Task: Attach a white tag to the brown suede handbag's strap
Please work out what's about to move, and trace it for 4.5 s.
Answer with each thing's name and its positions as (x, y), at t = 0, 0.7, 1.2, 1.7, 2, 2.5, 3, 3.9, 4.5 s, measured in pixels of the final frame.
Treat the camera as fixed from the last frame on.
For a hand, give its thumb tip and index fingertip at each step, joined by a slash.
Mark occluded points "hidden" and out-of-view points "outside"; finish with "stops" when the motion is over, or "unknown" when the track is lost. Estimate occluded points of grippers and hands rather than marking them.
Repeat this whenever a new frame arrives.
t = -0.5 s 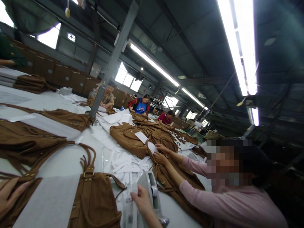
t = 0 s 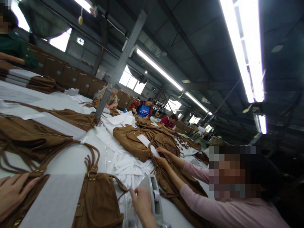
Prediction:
white tag: (132, 212) (115, 192) (71, 195) (47, 193) (55, 195) hidden hidden (40, 194) (37, 189)
right hand: (134, 191)/(134, 193) (104, 165)/(105, 171) (52, 179)/(55, 184) (35, 169)/(33, 174) (40, 172)/(39, 178) (44, 176)/(42, 183) (50, 167)/(46, 173) (43, 168)/(38, 174) (37, 162)/(36, 163)

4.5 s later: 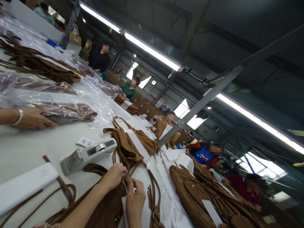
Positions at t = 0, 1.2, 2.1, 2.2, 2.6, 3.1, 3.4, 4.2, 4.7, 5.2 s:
white tag: (125, 208) (121, 204) (120, 200) (120, 199) (125, 190) (124, 185) (118, 174) (119, 196) (129, 203) (139, 197)
left hand: (123, 172)/(126, 177) (129, 175)/(128, 178) unknown
right hand: (132, 181)/(129, 180) (128, 178)/(124, 180) (130, 207)/(121, 190) (129, 209)/(119, 191) (127, 194)/(121, 188) (126, 180)/(124, 179) (133, 183)/(135, 175) outside/(154, 221) (139, 199)/(136, 195) (144, 201)/(145, 192)

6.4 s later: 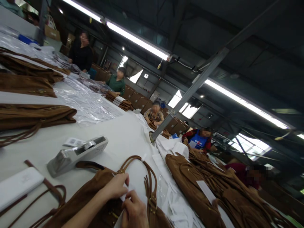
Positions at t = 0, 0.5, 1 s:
white tag: (124, 192) (131, 193) (131, 196)
right hand: (127, 209)/(122, 210) (121, 211)/(116, 211) (117, 215)/(114, 210)

